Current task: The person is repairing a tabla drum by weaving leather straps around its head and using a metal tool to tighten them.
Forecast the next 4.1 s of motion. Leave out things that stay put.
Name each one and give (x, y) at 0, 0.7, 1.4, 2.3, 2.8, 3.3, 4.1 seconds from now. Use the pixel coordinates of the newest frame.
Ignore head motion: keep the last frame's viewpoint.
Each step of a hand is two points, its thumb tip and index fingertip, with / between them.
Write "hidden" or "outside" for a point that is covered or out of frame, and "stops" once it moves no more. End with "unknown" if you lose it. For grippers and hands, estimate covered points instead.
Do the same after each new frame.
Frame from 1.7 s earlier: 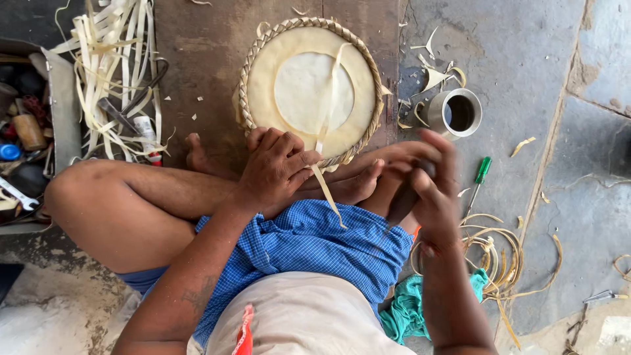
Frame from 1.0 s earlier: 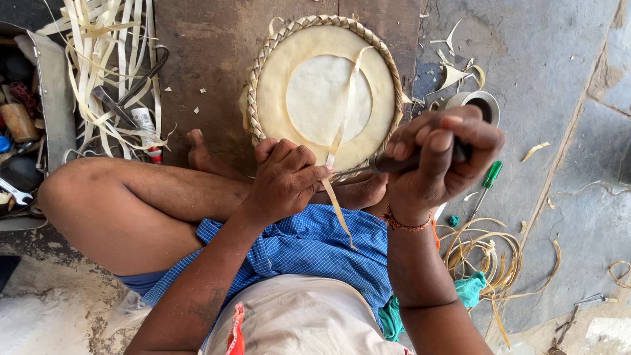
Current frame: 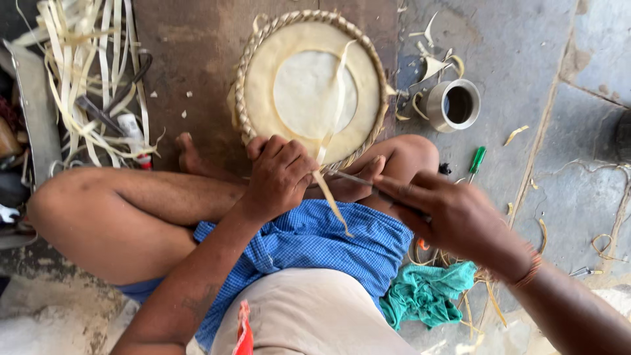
wooden-handled awl: (396, 195) (337, 219) (342, 230) (339, 216) (330, 214) (444, 266) (349, 226)
pale leather strap: (327, 133) (331, 130) (349, 175) (318, 129) (312, 126) (310, 166) (330, 187)
left hand: (314, 175)/(316, 171) (321, 162)/(323, 144) (335, 147)/(341, 144) (309, 145)/(296, 147) (307, 145)/(297, 149) (307, 156)/(298, 153) (288, 166)/(288, 153)
right hand: (386, 216)/(368, 177) (349, 223)/(336, 195) (368, 210)/(352, 205) (328, 220)/(337, 183) (329, 215)/(319, 188) (423, 259)/(408, 226) (367, 210)/(358, 216)

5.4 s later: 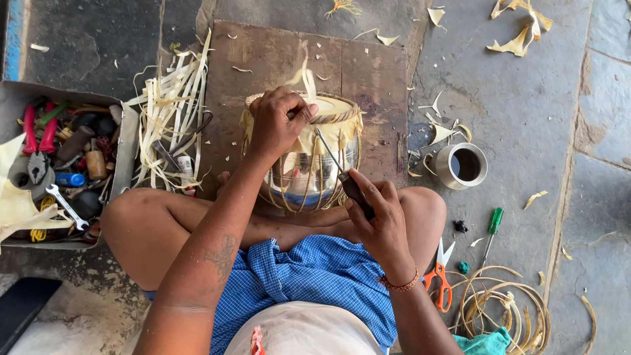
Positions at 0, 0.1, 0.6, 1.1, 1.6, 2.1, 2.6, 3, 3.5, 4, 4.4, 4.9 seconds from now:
wooden-handled awl: (352, 187) (350, 186) (347, 180) (339, 176) (328, 174) (328, 189) (327, 209) stops
pale leather strap: (309, 84) (307, 81) (313, 82) (312, 90) (307, 88) (326, 111) (326, 158) (324, 133) (321, 136) (324, 135) (321, 129) (321, 140)
left hand: (316, 108)/(304, 113) (314, 109)/(306, 111) (331, 137)/(306, 113) (335, 132)/(308, 113) (329, 127)/(306, 115) (323, 136)/(317, 125) (323, 149)/(324, 149) (314, 138)/(313, 133) (324, 143)/(316, 141) (325, 145)/(315, 145) (327, 148)/(319, 145) (316, 150)/(311, 140)
right hand: (348, 203)/(355, 170) (347, 201)/(352, 168) (343, 195)/(348, 163) (340, 181)/(342, 155) (325, 185)/(339, 157) (321, 208)/(335, 175) (337, 177)/(331, 172) (338, 147)/(331, 131) (334, 149)/(330, 127) (335, 150)/(332, 140) (328, 150)/(334, 145) (331, 154)/(338, 146)

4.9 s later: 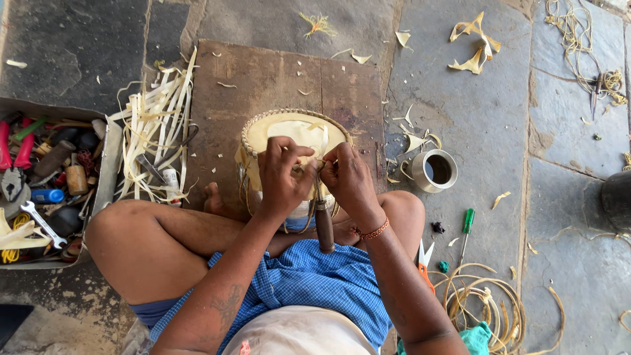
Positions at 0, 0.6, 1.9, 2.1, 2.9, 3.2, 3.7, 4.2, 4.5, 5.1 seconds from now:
tabla drum: (297, 160) (296, 160) (319, 151) (314, 160) (310, 157) (308, 155) (318, 160) (315, 161) (310, 164) (308, 161)
wooden-handled awl: (323, 221) (328, 207) (330, 228) (330, 231) (356, 213) (355, 210) (332, 203) (326, 210) (327, 222) (327, 222)
pale leather strap: (317, 153) (317, 139) (346, 136) (335, 134) (318, 127) (316, 124) (323, 142) (326, 141) (356, 156) (340, 166)
left hand: (315, 162)/(310, 153) (319, 163)/(315, 154) (329, 167)/(328, 163) (325, 169)/(325, 153) (335, 173)/(311, 152) (336, 170)/(309, 153) (340, 170)/(321, 164) (320, 144)/(324, 142) (328, 170)/(326, 161) (316, 149)/(309, 148)
right hand: (327, 166)/(334, 158) (327, 222)/(326, 200) (324, 211)/(336, 204) (332, 238)/(342, 229) (355, 225)/(358, 197) (357, 220)/(359, 191) (332, 218)/(343, 188) (328, 222)/(345, 192) (359, 154)/(333, 159) (361, 182)/(359, 185)

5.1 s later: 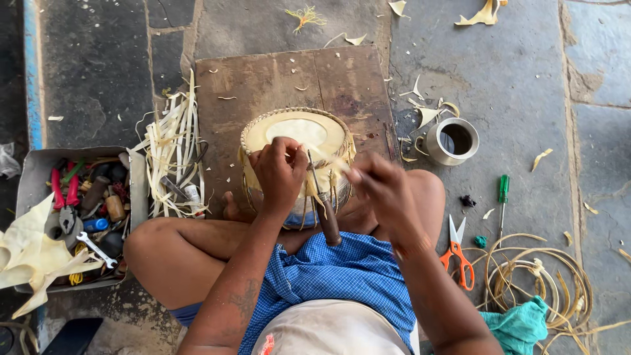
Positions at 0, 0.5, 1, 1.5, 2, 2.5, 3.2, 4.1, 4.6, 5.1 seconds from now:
tabla drum: (298, 160) (299, 159) (299, 160) (299, 163) (301, 163) (299, 160) (301, 159) (303, 146) (304, 154) (306, 158)
wooden-handled awl: (326, 215) (326, 215) (326, 215) (327, 221) (332, 218) (362, 238) (362, 238) (488, 159) (503, 126) (342, 150)
pale leather strap: (330, 161) (298, 143) (297, 139) (296, 142) (305, 162) (317, 182) (347, 202) (327, 215) stops
left hand: (304, 147)/(297, 148) (315, 157)/(309, 152) (310, 157)/(300, 157) (311, 159)/(302, 161) (320, 171)/(311, 160) (314, 172)/(317, 162) (317, 174)/(319, 169) (313, 199)/(314, 186) (306, 194)/(304, 192) (301, 190)/(300, 176)
right hand: (352, 173)/(352, 177) (318, 156)/(312, 134) (342, 204)/(343, 189) (324, 227)/(332, 204) (336, 248)/(340, 224) (346, 197)/(348, 191) (365, 231)/(365, 230) (485, 169)/(499, 159) (505, 116)/(521, 114) (346, 120)/(352, 117)

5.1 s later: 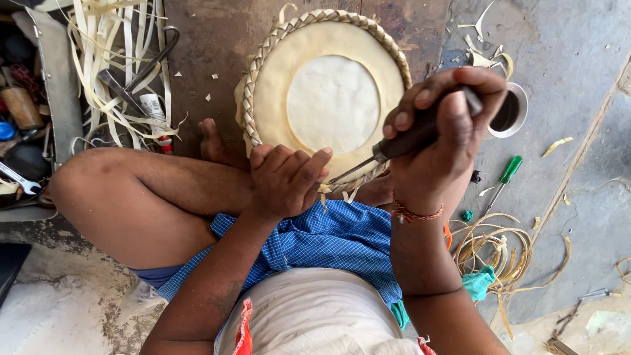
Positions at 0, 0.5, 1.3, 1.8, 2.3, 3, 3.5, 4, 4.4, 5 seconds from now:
tabla drum: (325, 101) (326, 104) (331, 96) (335, 98) (335, 98) (335, 98) (331, 101) (331, 102) (338, 92) (337, 88)
wooden-handled awl: (414, 136) (334, 141) (337, 117) (337, 117) (337, 117) (337, 117) (337, 117) (478, 100) (356, 254) (356, 254)
pale leather strap: (333, 194) (330, 194) (326, 194) (323, 197) (313, 196) (317, 189) (347, 194) (347, 194) (347, 194) (353, 177)
left hand: (326, 168)/(328, 147) (316, 161)/(318, 140) (318, 156)/(318, 145) (315, 187)/(311, 184) (322, 210)/(307, 211) (325, 193)/(309, 198) (326, 195)/(326, 181) (336, 197)/(334, 178) (338, 188)/(332, 168) (338, 167)/(332, 156)
right hand: (457, 102)/(459, 92) (347, 78)/(335, 92) (320, 218)/(325, 209) (319, 224)/(316, 220) (334, 214)/(333, 208) (335, 197)/(338, 189) (369, 149)/(388, 136) (489, 94)/(453, 110) (360, 187)/(365, 176) (341, 163)/(345, 152)

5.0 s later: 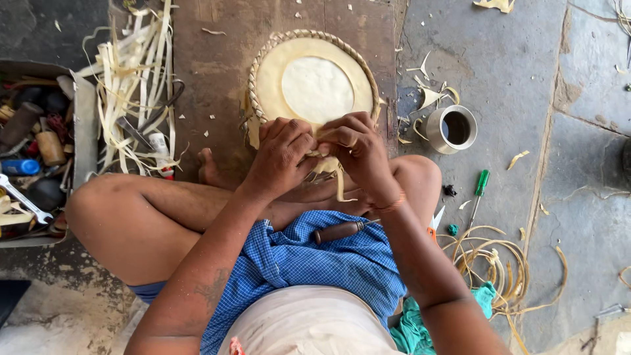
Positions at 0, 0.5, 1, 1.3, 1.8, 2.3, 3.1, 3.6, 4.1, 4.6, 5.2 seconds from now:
tabla drum: (314, 99) (305, 110) (301, 110) (306, 107) (303, 100) (297, 96) (302, 98) (307, 96) stops
wooden-handled awl: (340, 232) (340, 232) (515, 156) (485, 121) (423, 109) (323, 80) (316, 111) (311, 92) stops
pale leather strap: (333, 168) (318, 192) (318, 192) (318, 192) (318, 192) (318, 192) (318, 192) (301, 183) (298, 192) (293, 187) (299, 187)
left hand: (319, 158)/(314, 146) (304, 175)/(300, 160) (290, 179)/(289, 164) (307, 171)/(303, 152) (312, 146)/(306, 144) (307, 136)/(299, 138) (300, 138)/(294, 138) (305, 128)/(297, 130) (293, 167)/(290, 173) (293, 179)/(301, 174) (307, 187)/(311, 179)
right hand: (322, 152)/(324, 142) (372, 169)/(371, 166) (484, 160)/(498, 154) (476, 118)/(493, 113) (433, 92)/(484, 79) (351, 56)/(350, 40) (319, 58)/(324, 85) (304, 199)/(300, 195) (297, 212)/(290, 212) (311, 207)/(309, 204) (319, 183)/(327, 169)

